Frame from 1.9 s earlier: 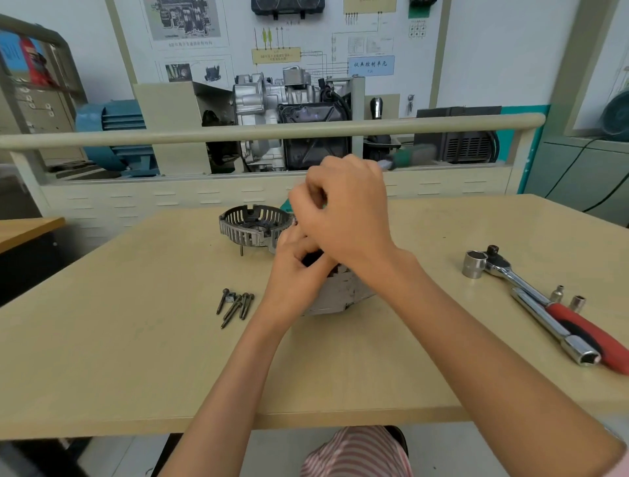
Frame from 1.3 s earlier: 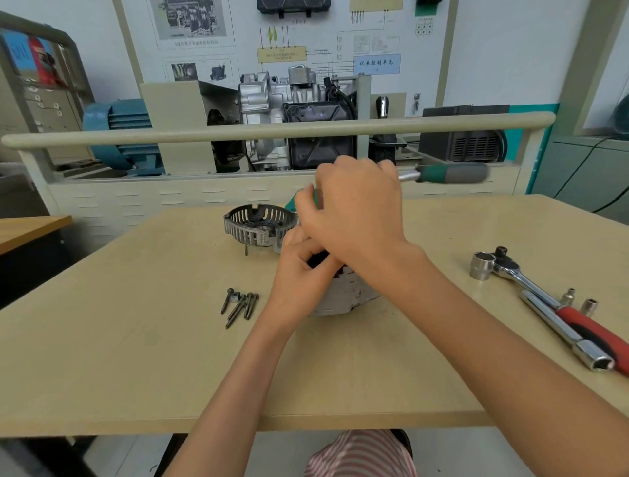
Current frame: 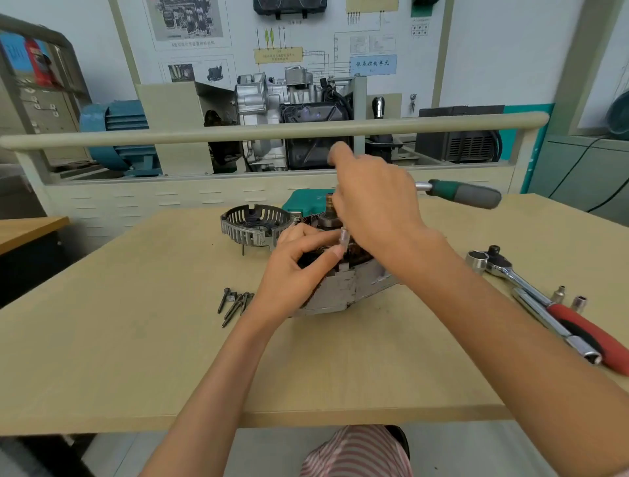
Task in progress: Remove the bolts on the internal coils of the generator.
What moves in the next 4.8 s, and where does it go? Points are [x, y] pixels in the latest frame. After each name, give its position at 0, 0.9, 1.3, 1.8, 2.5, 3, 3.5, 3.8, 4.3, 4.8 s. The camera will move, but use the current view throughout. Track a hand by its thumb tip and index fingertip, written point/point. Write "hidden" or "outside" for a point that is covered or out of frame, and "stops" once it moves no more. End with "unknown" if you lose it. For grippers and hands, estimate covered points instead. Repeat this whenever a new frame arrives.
ratchet wrench with green and gray handle: [421, 186] [378, 277] [421, 280] [413, 283] [417, 276] [423, 277] [425, 275] [425, 275] [424, 274] [374, 285]
silver generator body with copper coils: [340, 270] [327, 267] stops
long dark bolt: [344, 255] [330, 242] [330, 248] [320, 247] [221, 284] [207, 292] [209, 297] [209, 300] stops
left hand: [343, 246]/[353, 232] [336, 221]/[340, 215] [331, 221]/[338, 220] [313, 219]/[323, 228] [225, 269]/[228, 287] [217, 284]/[213, 297] [213, 276]/[215, 288] [213, 282]/[222, 284] [219, 282]/[217, 286] [230, 243]/[242, 236]
right hand: [344, 174]/[335, 148] [327, 253]/[347, 260] [315, 258]/[352, 260] [323, 250]/[337, 247] [321, 244]/[321, 223] [325, 244]/[322, 223] [326, 245]/[322, 223] [326, 245]/[322, 225] [325, 245]/[320, 226] [327, 237]/[319, 229]

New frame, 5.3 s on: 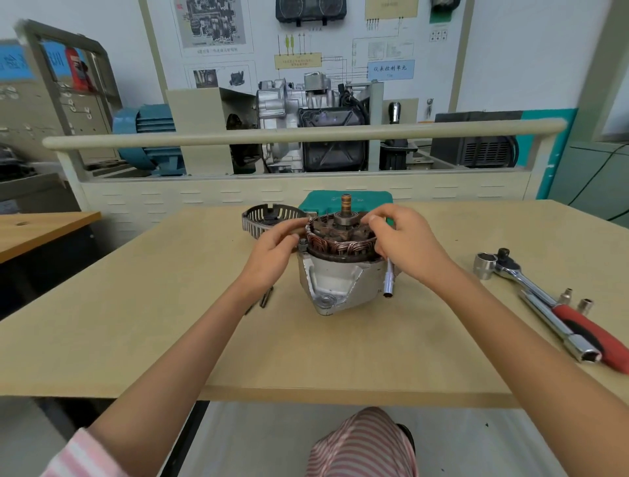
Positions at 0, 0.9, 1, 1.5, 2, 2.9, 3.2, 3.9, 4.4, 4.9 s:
ratchet wrench with green and gray handle: [390, 268] [422, 196] [425, 193] [394, 176] [375, 181] [386, 190] [390, 190] [392, 184] [385, 180] [409, 184]
silver generator body with copper coils: [342, 263] [353, 260] [354, 261] [358, 261] [355, 264] [365, 262] [363, 262] [363, 262] [360, 262] [358, 265]
left hand: [293, 235]/[311, 216] [322, 236]/[335, 223] [323, 237]/[337, 227] [342, 231]/[356, 216] [352, 239]/[366, 230] [363, 232]/[370, 249] [369, 232]/[366, 243] [368, 233]/[368, 239] [359, 240]/[369, 229] [361, 242]/[367, 232]
right hand: [370, 215]/[358, 222] [361, 167]/[368, 180] [357, 167]/[364, 180] [335, 183]/[349, 198] [326, 185]/[342, 198] [335, 192]/[360, 204] [340, 190]/[365, 203] [338, 191]/[359, 206] [330, 196]/[353, 208] [335, 187]/[354, 205]

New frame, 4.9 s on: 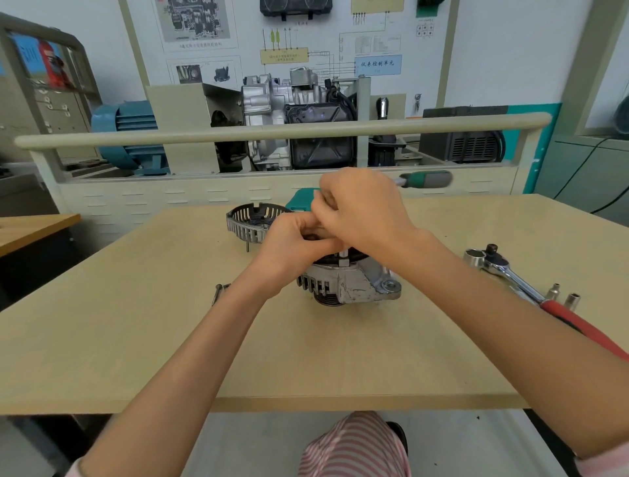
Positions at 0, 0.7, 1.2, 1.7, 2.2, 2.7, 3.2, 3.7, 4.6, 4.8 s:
ratchet wrench with green and gray handle: [395, 181] [382, 182] [405, 187] [373, 172] [369, 175] [363, 182] [385, 178] [404, 187] [398, 181] [410, 190]
right hand: [318, 185]/[338, 203] [311, 185]/[336, 203] [316, 173]/[333, 193] [299, 182]/[325, 206] [305, 183]/[330, 207] [307, 184]/[335, 206] [303, 181]/[330, 204] [316, 177]/[336, 197] [309, 181]/[334, 201] [311, 172]/[343, 199]

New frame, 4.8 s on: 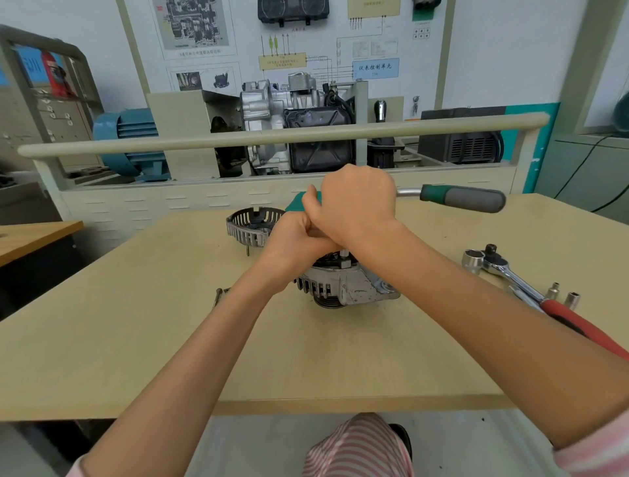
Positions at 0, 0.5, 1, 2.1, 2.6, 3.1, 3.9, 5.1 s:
ratchet wrench with green and gray handle: [406, 192] [414, 198] [391, 189] [395, 185] [356, 175] [368, 174] [356, 178] [340, 211]
left hand: [343, 245]/[344, 241] [347, 243]/[354, 238] [346, 241]/[357, 234] [345, 244]/[348, 247] [344, 242]/[350, 249] [343, 240]/[343, 248] [346, 240]/[346, 252] [353, 238]/[358, 247]
right hand: [308, 176]/[340, 202] [324, 179]/[350, 204] [316, 189]/[338, 201] [306, 185]/[330, 199] [293, 181]/[325, 208] [288, 178]/[322, 209] [303, 175]/[329, 207] [302, 172]/[331, 210]

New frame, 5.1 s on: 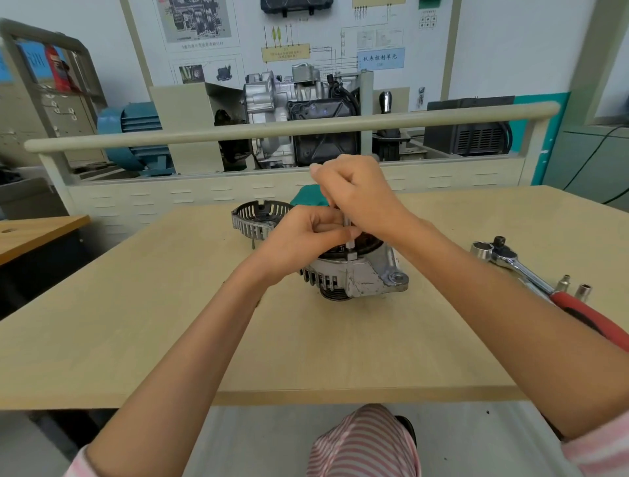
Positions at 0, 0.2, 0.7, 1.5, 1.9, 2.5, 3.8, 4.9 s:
ratchet wrench with green and gray handle: [348, 202] [400, 169] [365, 168] [418, 179] [358, 204] [367, 170] [405, 172] [380, 169]
left hand: [361, 230]/[366, 238] [340, 237]/[336, 250] [351, 232]/[361, 238] [346, 235]/[338, 246] [360, 231]/[362, 216] [356, 229]/[367, 226] [351, 231]/[361, 236] [355, 230]/[364, 225]
right hand: [309, 163]/[339, 200] [318, 173]/[333, 188] [314, 164]/[337, 197] [322, 173]/[342, 185] [332, 159]/[357, 193] [317, 166]/[342, 196] [330, 174]/[342, 193] [322, 173]/[345, 196]

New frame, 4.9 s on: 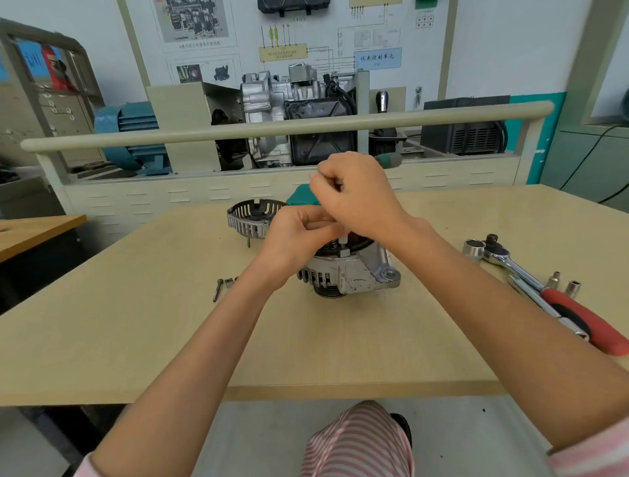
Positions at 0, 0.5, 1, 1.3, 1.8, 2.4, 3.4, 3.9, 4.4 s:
ratchet wrench with green and gray handle: [370, 166] [371, 166] [380, 164] [406, 173] [398, 168] [407, 177] [361, 164] [365, 166] [373, 164]
left hand: [346, 227]/[355, 222] [348, 227]/[357, 221] [345, 229]/[354, 230] [331, 232]/[335, 243] [336, 230]/[338, 236] [337, 231]/[343, 245] [344, 228]/[356, 220] [349, 228]/[361, 218] [350, 226]/[360, 221]

